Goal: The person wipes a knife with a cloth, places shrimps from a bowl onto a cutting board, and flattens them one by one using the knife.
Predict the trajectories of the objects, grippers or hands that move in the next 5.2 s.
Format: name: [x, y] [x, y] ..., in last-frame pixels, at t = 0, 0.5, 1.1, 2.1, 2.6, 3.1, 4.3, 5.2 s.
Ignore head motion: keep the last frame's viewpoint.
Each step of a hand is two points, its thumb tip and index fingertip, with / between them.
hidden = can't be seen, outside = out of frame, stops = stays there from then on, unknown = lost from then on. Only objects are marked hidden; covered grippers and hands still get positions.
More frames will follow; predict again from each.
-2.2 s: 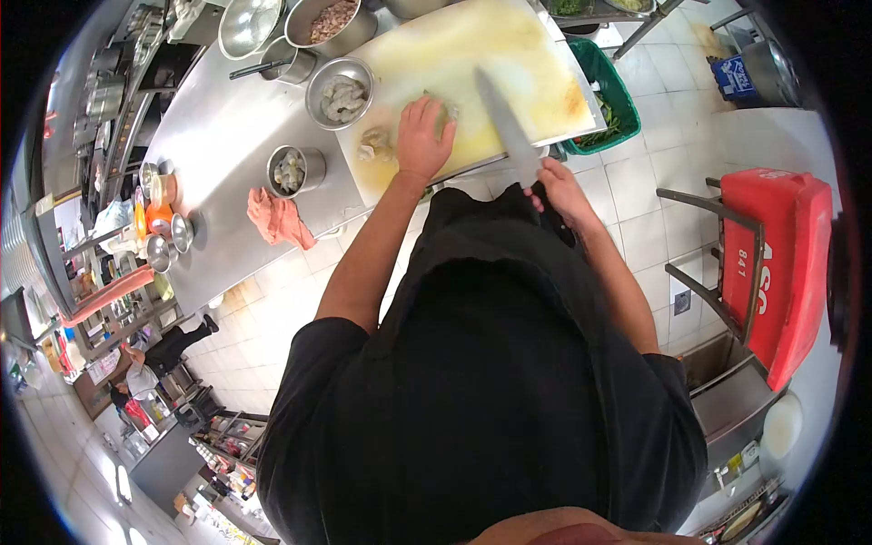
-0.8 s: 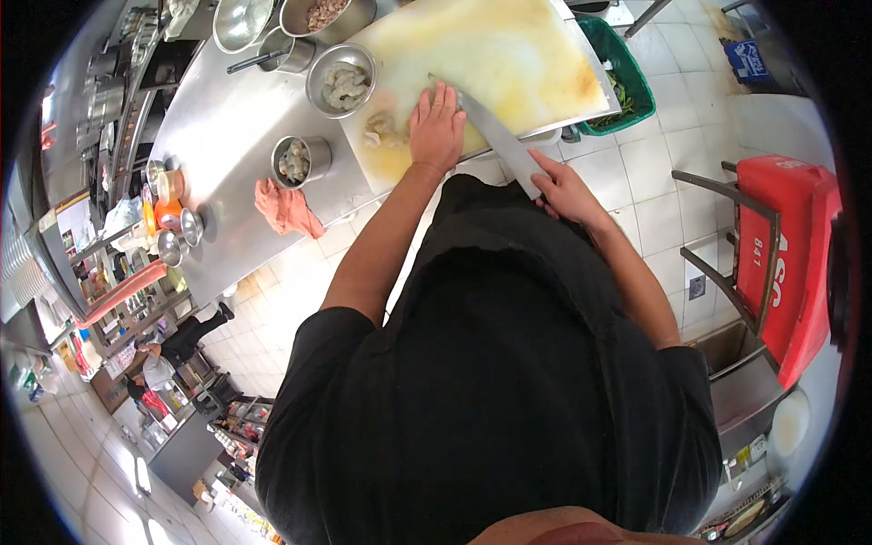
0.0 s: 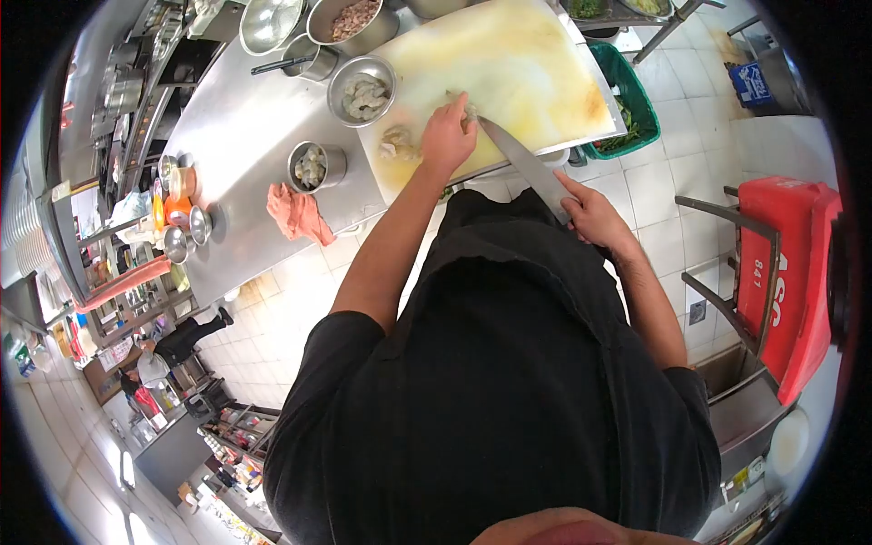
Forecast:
large chef's knife with black handle: [541, 180] [543, 177] [551, 173] [528, 156] [550, 153] [563, 150] [550, 150] [559, 148]
raw peeled shrimp: [465, 109] [467, 113] [442, 114] hidden hidden hidden hidden hidden
raw peeled shrimp: hidden hidden hidden hidden [355, 85] [472, 107] [493, 109] [493, 108]
left hand: [471, 123]/[464, 96] [462, 117]/[456, 94] [429, 110]/[422, 89] [361, 106]/[360, 84] [355, 96]/[349, 75] [456, 100]/[452, 75] [489, 121]/[493, 100] [498, 132]/[498, 106]
right hand: [565, 199]/[555, 170] [568, 199]/[557, 169] [579, 203]/[568, 173] [559, 194]/[551, 163] [574, 195]/[569, 161] [585, 194]/[583, 161] [562, 174]/[557, 140] [574, 166]/[563, 134]

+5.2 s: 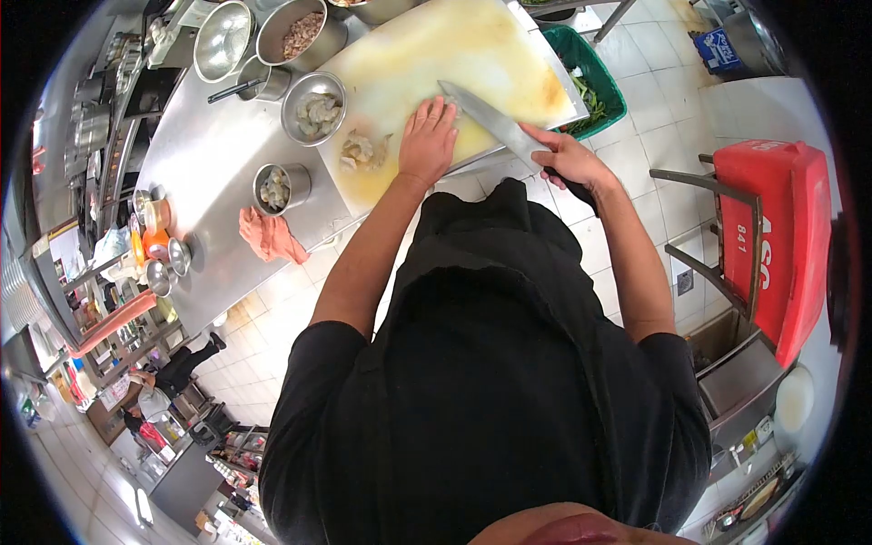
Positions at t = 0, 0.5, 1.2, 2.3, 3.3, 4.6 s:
large chef's knife with black handle: [518, 140] [521, 163] [538, 179] [528, 165] [506, 168] [499, 155]
raw peeled shrimp: [447, 108] [451, 111] [455, 113] [362, 137] hidden hidden
raw peeled shrimp: hidden hidden hidden hidden [328, 107] [437, 119]
left hand: [455, 131]/[452, 106] [456, 132]/[451, 107] [459, 125]/[450, 104] [353, 140]/[351, 121] [318, 109]/[321, 91] [436, 131]/[423, 110]
right hand: [535, 157]/[521, 125] [541, 186]/[527, 149] [563, 220]/[552, 180] [559, 201]/[550, 163] [535, 202]/[527, 162] [517, 180]/[508, 144]

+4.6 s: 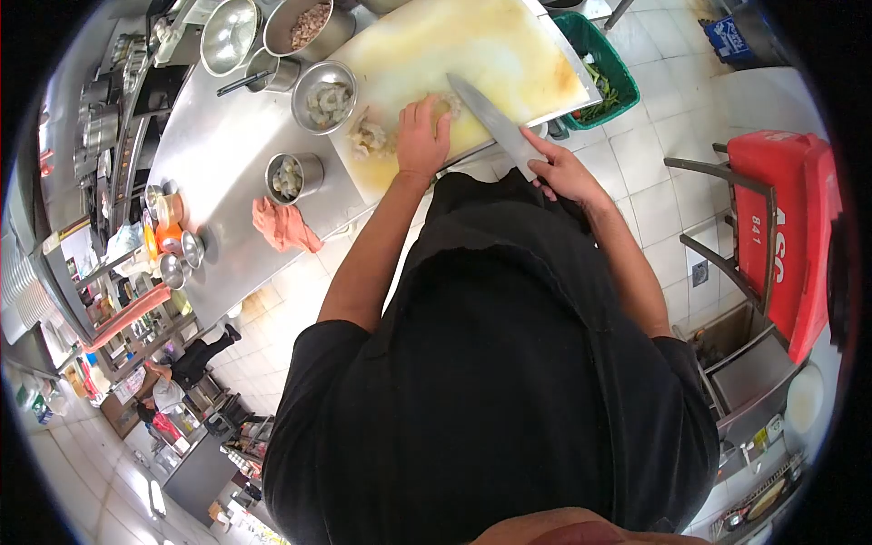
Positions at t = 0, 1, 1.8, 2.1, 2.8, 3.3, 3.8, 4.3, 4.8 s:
large chef's knife with black handle: [512, 140] [520, 167] [533, 171] [533, 170] [539, 164] [530, 179] [530, 176] [530, 172] [513, 142]
raw peeled shrimp: [448, 105] [450, 106] [454, 108] [453, 107] [445, 101] [453, 109] [440, 118] [365, 137] hidden
left hand: [447, 116]/[434, 96] [460, 126]/[449, 100] [456, 118]/[450, 97] [447, 110]/[445, 93] [443, 111]/[442, 93] [447, 114]/[457, 93] [429, 123]/[432, 117] [366, 135]/[367, 130] [335, 144]/[330, 128]
right hand: [531, 165]/[521, 129] [541, 193]/[527, 154] [565, 199]/[548, 159] [565, 203]/[550, 164] [573, 201]/[555, 161] [559, 210]/[544, 170] [561, 208]/[545, 168] [562, 203]/[547, 164] [543, 186]/[537, 167]

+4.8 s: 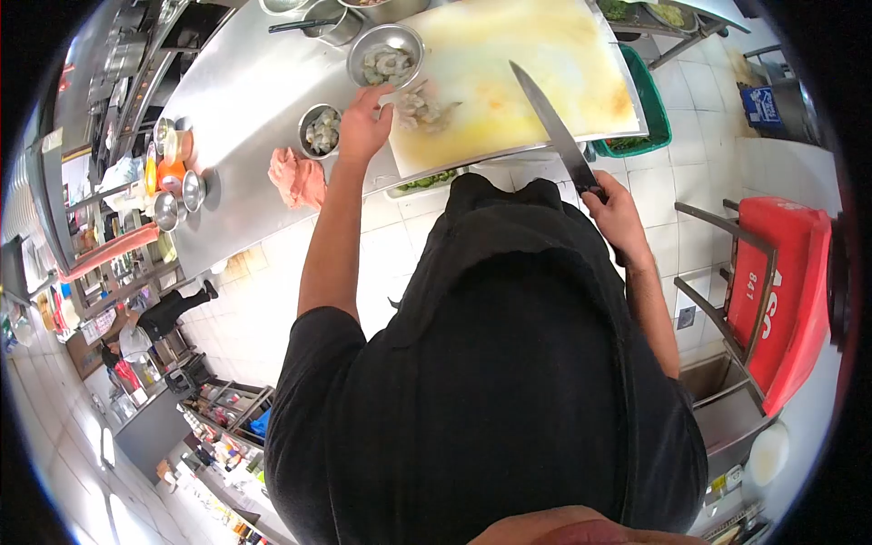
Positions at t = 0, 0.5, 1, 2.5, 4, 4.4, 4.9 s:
large chef's knife with black handle: [568, 150] [534, 158] [582, 139] [638, 164] [570, 164] [572, 176] [577, 197]
raw peeled shrimp: hidden hidden [394, 63] [519, 91] [511, 98] [514, 101] [517, 109]
left hand: [390, 106]/[390, 88] [370, 72]/[369, 59] [386, 67]/[389, 50] [512, 100]/[522, 83] [522, 134]/[522, 104] stops
right hand: [587, 198]/[584, 179] [563, 207]/[559, 183] [589, 181]/[591, 162] [638, 176]/[633, 179] [584, 192]/[579, 154] [586, 208]/[581, 166] [599, 232]/[593, 189]

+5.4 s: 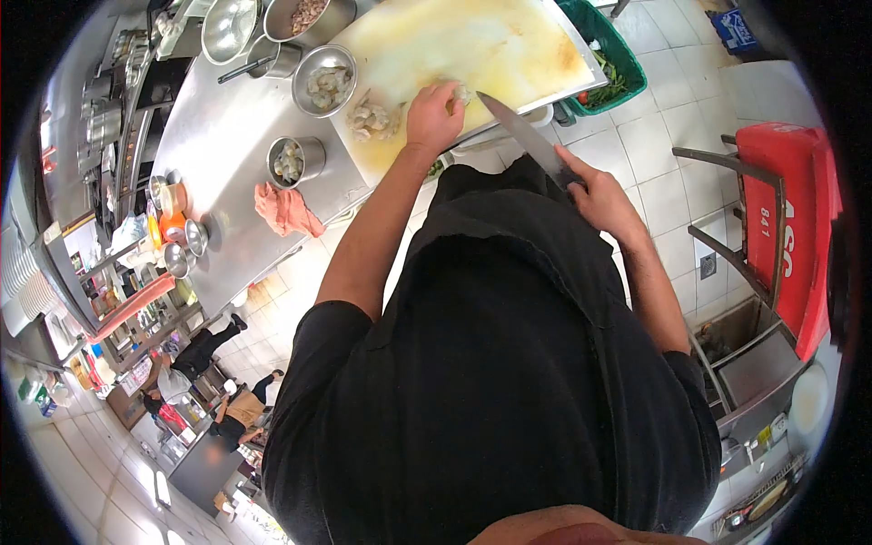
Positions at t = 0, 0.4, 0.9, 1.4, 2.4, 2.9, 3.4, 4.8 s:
large chef's knife with black handle: [541, 150] [531, 142] [540, 122] [561, 110] [638, 93] [605, 125] [654, 145] [607, 122]
raw peeled shrimp: [462, 94] [458, 88] [446, 92] [365, 115] hidden hidden hidden hidden
raw peeled shrimp: hidden hidden hidden hidden hidden [349, 99] [340, 78] [432, 81]
left hand: [458, 103]/[457, 86] [459, 99]/[457, 84] [439, 95]/[441, 76] [356, 124]/[357, 108] [346, 102]/[345, 84] [356, 103]/[350, 81] [350, 83]/[342, 65] [436, 89]/[423, 65]
right hand: [574, 187]/[556, 145] [574, 185]/[555, 142] [575, 165]/[557, 122] [574, 147]/[571, 124] [632, 109]/[634, 92] [602, 134]/[600, 134] [645, 158]/[650, 138] [606, 128]/[602, 131]

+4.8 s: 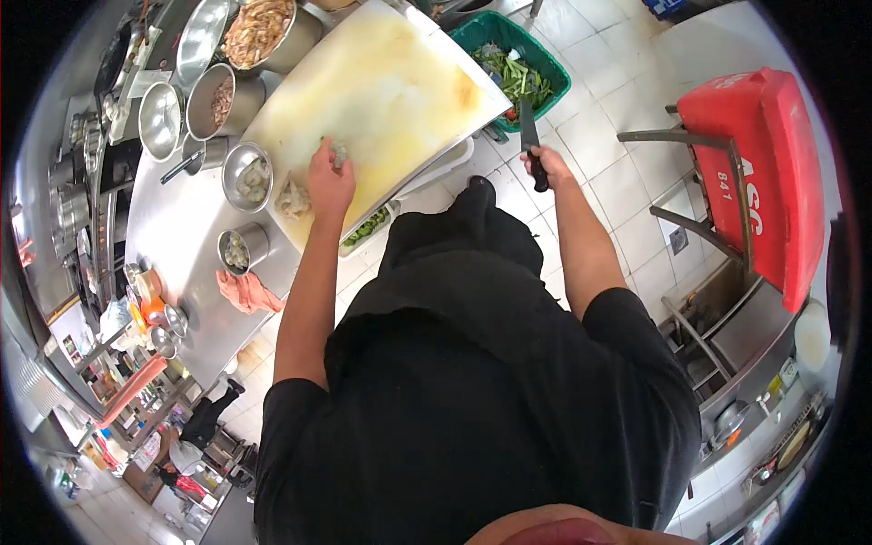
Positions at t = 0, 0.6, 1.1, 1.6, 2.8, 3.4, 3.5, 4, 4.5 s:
large chef's knife with black handle: [530, 139] [547, 135] [416, 177] [427, 178] [433, 197] [431, 176] [420, 187] [425, 178] [456, 175]
raw peeled shrimp: [339, 154] [349, 159] [333, 161] [341, 159] [352, 163] [353, 163] [352, 165] [345, 169] [292, 206]
left hand: [345, 161]/[328, 140] [359, 167]/[341, 152] [367, 181]/[348, 158] [367, 181]/[349, 159] [351, 171]/[345, 159] [345, 170]/[343, 159] [345, 171]/[343, 160] [334, 176]/[334, 165] [282, 218]/[280, 207]
right hand: [530, 146]/[527, 150] [545, 163]/[538, 157] [438, 188]/[422, 163] [447, 184]/[425, 160] [468, 213]/[446, 186] [467, 196]/[442, 165] [461, 201]/[435, 171] [465, 198]/[443, 167] [465, 198]/[458, 184]

